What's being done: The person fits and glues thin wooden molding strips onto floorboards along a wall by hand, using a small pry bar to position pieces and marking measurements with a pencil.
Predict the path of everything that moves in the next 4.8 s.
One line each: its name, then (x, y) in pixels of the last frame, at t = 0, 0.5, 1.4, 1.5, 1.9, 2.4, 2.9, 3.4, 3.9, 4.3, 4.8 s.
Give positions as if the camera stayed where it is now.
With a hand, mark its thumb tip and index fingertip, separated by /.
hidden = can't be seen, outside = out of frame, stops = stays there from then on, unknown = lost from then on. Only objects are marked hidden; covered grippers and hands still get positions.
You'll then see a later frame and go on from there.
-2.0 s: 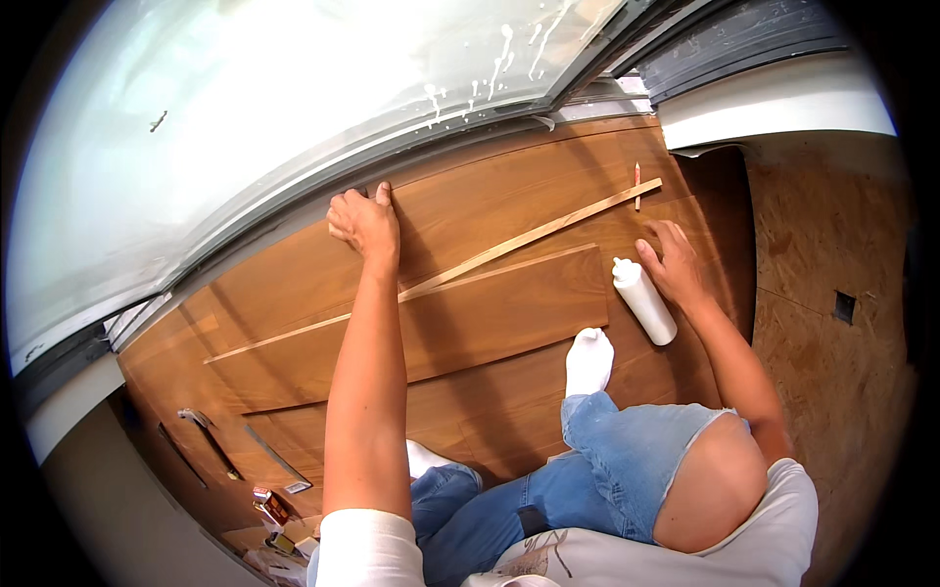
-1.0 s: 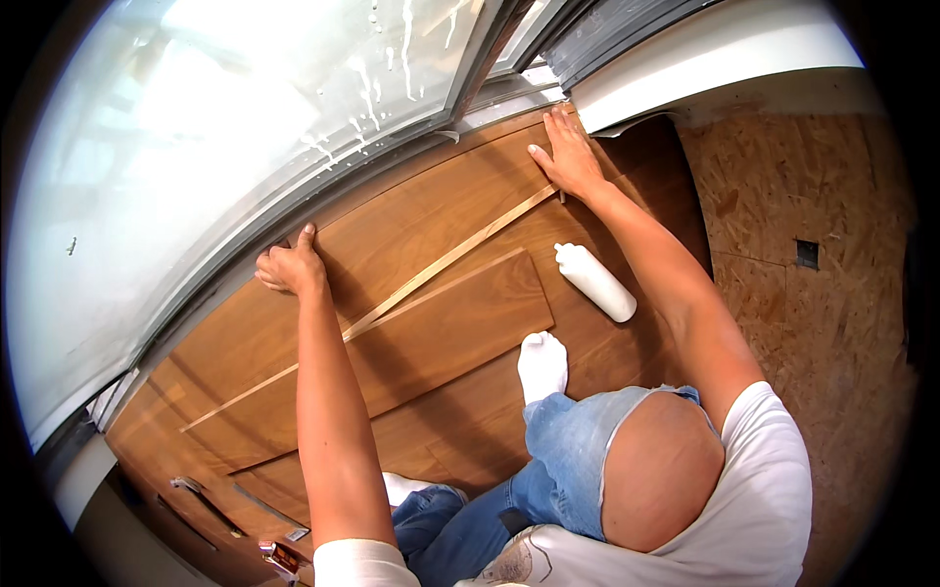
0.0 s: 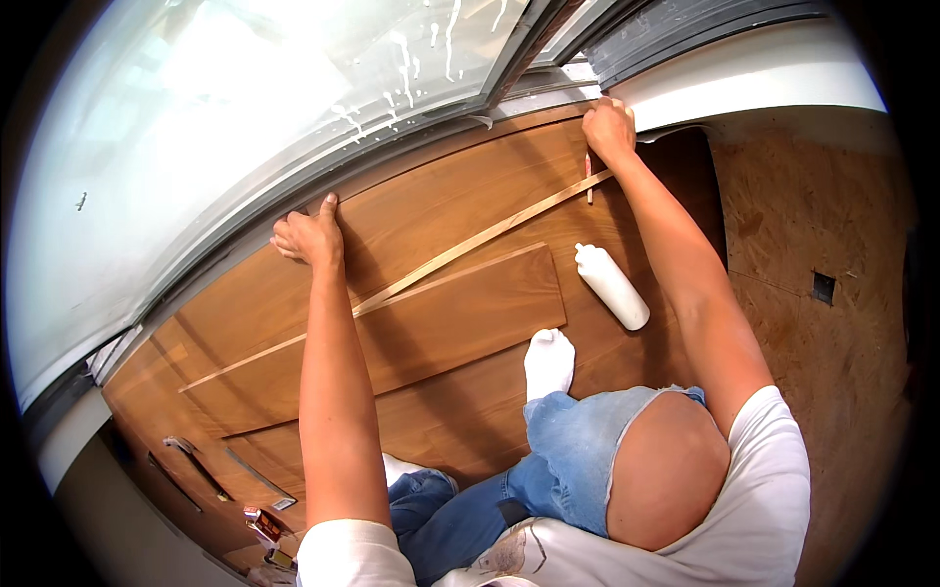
narrow brown wooden molding strip: (458, 141) (441, 146) (441, 213) (436, 216) (449, 222) stops
dark-framed sliding glass door with paint drips: (264, 103) (264, 103) (264, 103) (264, 103) (264, 103) (264, 103) (264, 103) (264, 103) (147, 155) (86, 251) (81, 340)
dark-framed sliding glass door: hidden hidden hidden hidden hidden outside (561, 28) (513, 25) outside (127, 82) (121, 202)
left hand: (331, 196)/(301, 218) (319, 199)/(302, 218) (299, 251)/(296, 261) (298, 253)/(295, 263) (280, 234)/(273, 237) (208, 145)/(197, 127) (127, 164)/(120, 174) (114, 194)/(108, 194) (73, 285)/(69, 280) (122, 274)/(117, 268) (323, 261)/(312, 231)
right hand: (591, 111)/(598, 106) (586, 106)/(599, 98) (609, 156)/(617, 150) (612, 173)/(620, 164) (618, 313)/(642, 275) (629, 5)/(614, 4) outside (536, 3)/(474, 10) (366, 51)/(369, 42) (261, 134)/(282, 91) (584, 285)/(590, 256)

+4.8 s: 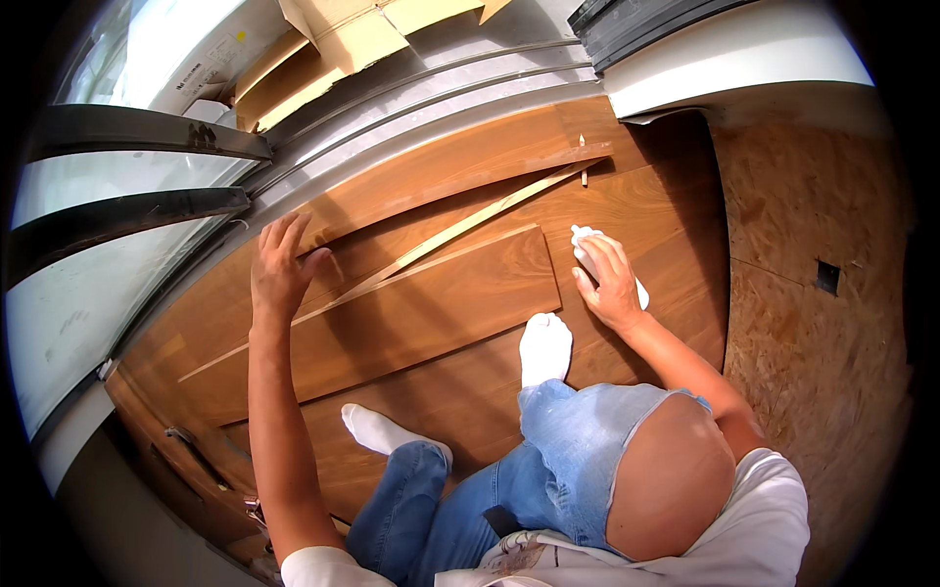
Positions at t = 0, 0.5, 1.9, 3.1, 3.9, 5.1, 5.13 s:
white glue squeeze bottle: (599, 257) (612, 269) (331, 110) (412, 83) (594, 55) (689, 210) (690, 210)
left hand: (313, 245)/(302, 216) (330, 227)/(331, 209) (265, 251)/(254, 238) (260, 256)/(251, 239) (253, 259)/(243, 243) (262, 250)/(254, 241) (263, 250)/(257, 241)
right hand: (577, 270)/(583, 240) (620, 310)/(641, 273) (323, 123)/(334, 104) (418, 95)/(417, 77) (586, 70)/(591, 43) (684, 207)/(668, 200) (684, 209)/(668, 202)

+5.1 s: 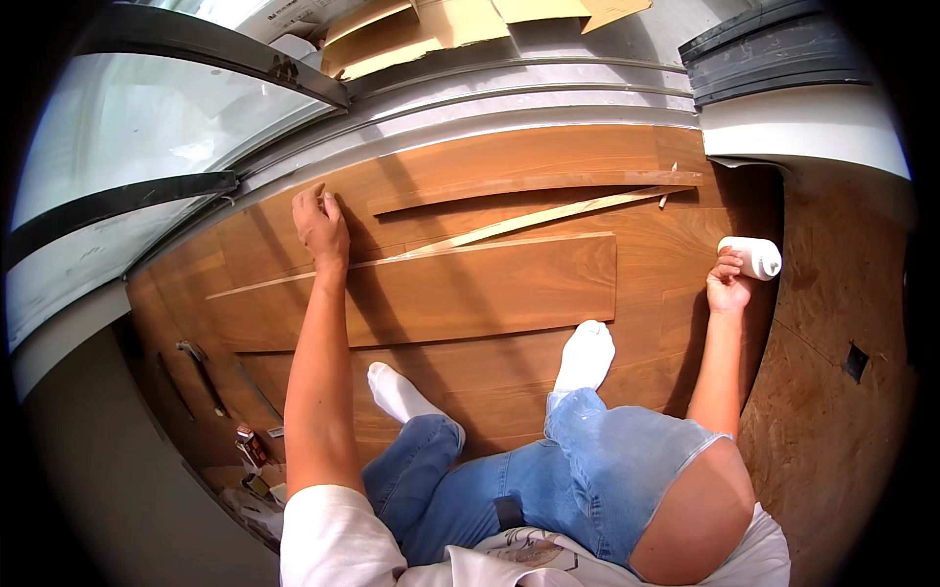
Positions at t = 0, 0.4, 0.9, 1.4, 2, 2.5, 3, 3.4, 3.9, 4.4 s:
narrow brown wooden molding strip: (548, 181) (543, 179) (550, 177) (522, 152) (539, 161) (464, 265) (450, 330) (314, 347) (267, 428) (310, 420)
wide brown floorboard: (426, 296) (426, 296) (426, 296) (426, 296) (426, 296) (426, 296) (426, 296) (384, 303) (337, 320) (221, 257)
left hand: (326, 194)/(321, 183) (369, 191)/(368, 197) (363, 201)/(359, 208) (342, 190)/(342, 189) (368, 208)/(362, 196) (305, 349)/(297, 326) (387, 431)/(376, 424) (392, 451)/(391, 453) (363, 462)/(370, 462) (397, 481)/(401, 480)
right hand: (744, 254)/(732, 244) (749, 266)/(744, 258) (716, 202)/(708, 200) (683, 147)/(686, 141) (695, 156)/(698, 140) (630, 205)/(631, 191) (627, 249)/(624, 249) (606, 237)/(610, 243) (585, 300)/(551, 260) (288, 223)/(291, 219)

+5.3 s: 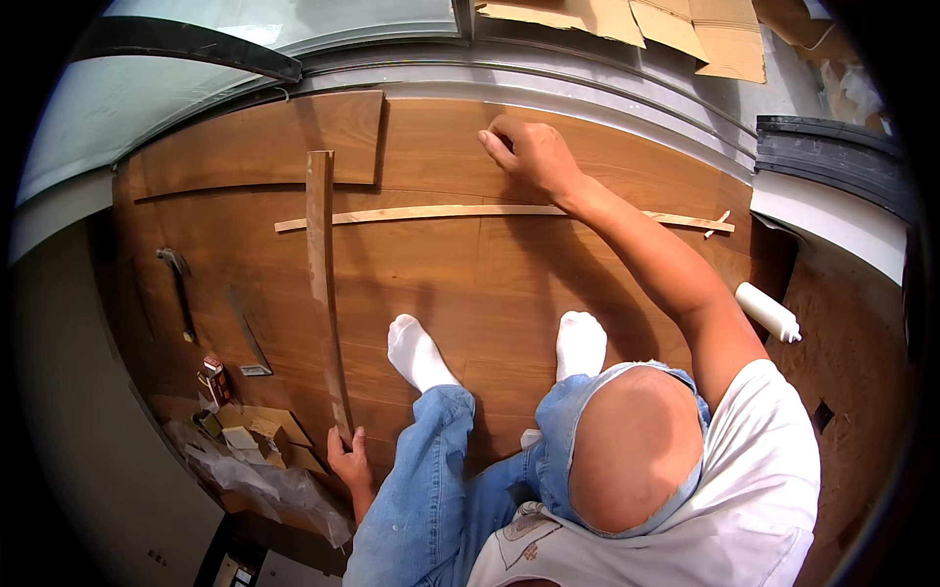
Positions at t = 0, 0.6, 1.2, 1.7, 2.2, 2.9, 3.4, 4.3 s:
narrow brown wooden molding strip: (323, 293) (364, 173) (420, 194) (448, 213) (456, 224) (466, 243) (466, 246) (466, 228)
thin pale wooden strip: (514, 210) (545, 276) (553, 315) stops
left hand: (360, 430)/(351, 432) (312, 343)/(303, 336) (409, 317)/(398, 323) (446, 334)/(429, 330) (457, 349)/(439, 335) (456, 344)/(444, 334) stops
right hand: (484, 141)/(495, 145) (570, 285)/(560, 272) (522, 292)/(522, 287) (469, 225)/(456, 200) (474, 195)/(453, 186) (473, 201)/(471, 194) (473, 197)/(470, 191) (483, 177)/(473, 160)

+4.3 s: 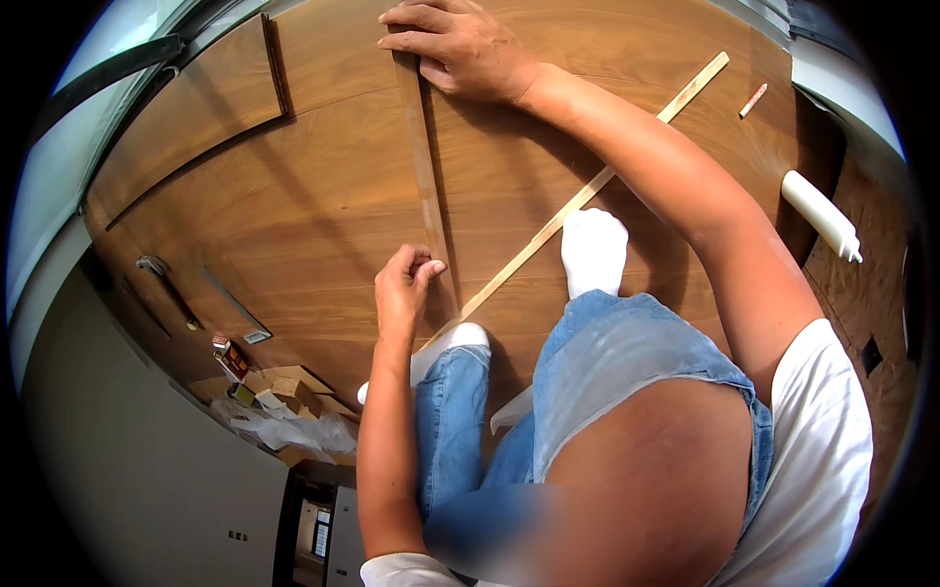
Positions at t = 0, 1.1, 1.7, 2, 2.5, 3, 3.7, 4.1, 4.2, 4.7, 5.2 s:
narrow brown wooden molding strip: (416, 125) (409, 128) (401, 115) (409, 125) (417, 118) (417, 117) (400, 84) (576, 82) (579, 65) outside outside
short red pencil: (752, 100) (752, 100) (755, 98) (603, 14) outside outside (694, 122) stops
left hand: (436, 263)/(427, 257) (433, 264)/(425, 260) (430, 264)/(420, 255) (437, 266)/(415, 226) (440, 268)/(424, 214) (438, 269)/(423, 212) (410, 252)/(390, 240) (400, 154)/(405, 117) (424, 111)/(434, 69) (386, 8)/outside outside
right hand: (414, 58)/(390, 39) (466, 25)/(440, 10) (750, 104)/(757, 115) (610, 21)/(616, 5) outside (419, 1)/outside (712, 134)/(717, 116) (793, 88)/(775, 67) (784, 79)/(772, 65) (783, 68)/(775, 65) (777, 39)/(772, 35)

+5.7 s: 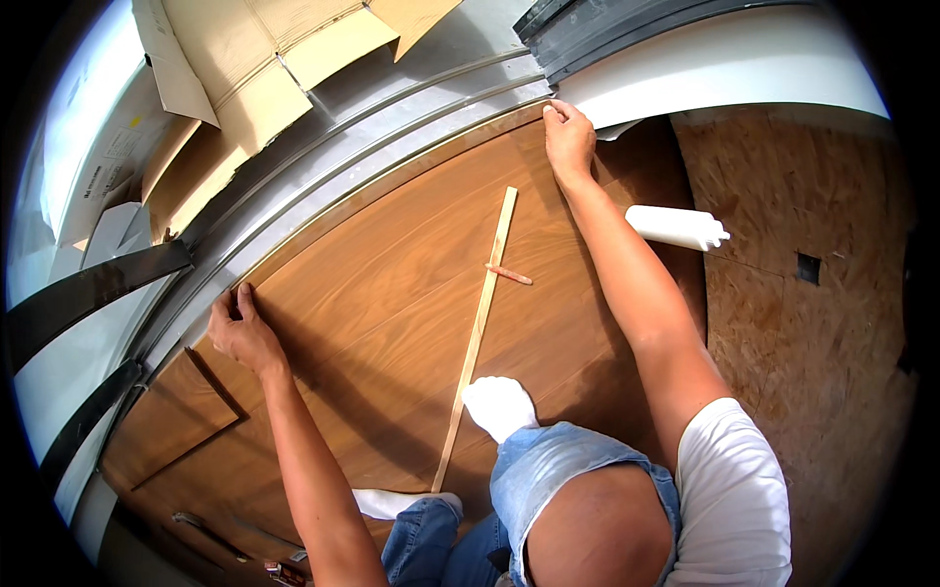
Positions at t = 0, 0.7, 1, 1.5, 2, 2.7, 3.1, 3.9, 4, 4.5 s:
narrow brown wooden molding strip: (379, 186) (382, 183) (387, 181) (378, 188) (372, 192) (371, 190) (396, 178) (387, 184) (380, 187) (394, 180)
left hand: (243, 285)/(233, 291) (241, 287)/(235, 286) (236, 292)/(232, 290) (237, 290)/(241, 285) (241, 293)/(247, 280) (240, 287)/(249, 275) (244, 283)/(240, 282) (244, 283)/(244, 281) (244, 285)/(244, 280) (320, 233)/(312, 218)
right hand: (547, 107)/(551, 104) (531, 117)/(536, 105) (481, 135)/(478, 127) (487, 128)/(488, 121) (498, 121)/(498, 113) (502, 122)/(502, 115) (488, 128)/(489, 124) (491, 125)/(492, 120) (493, 125)/(493, 119) (503, 127)/(496, 120)

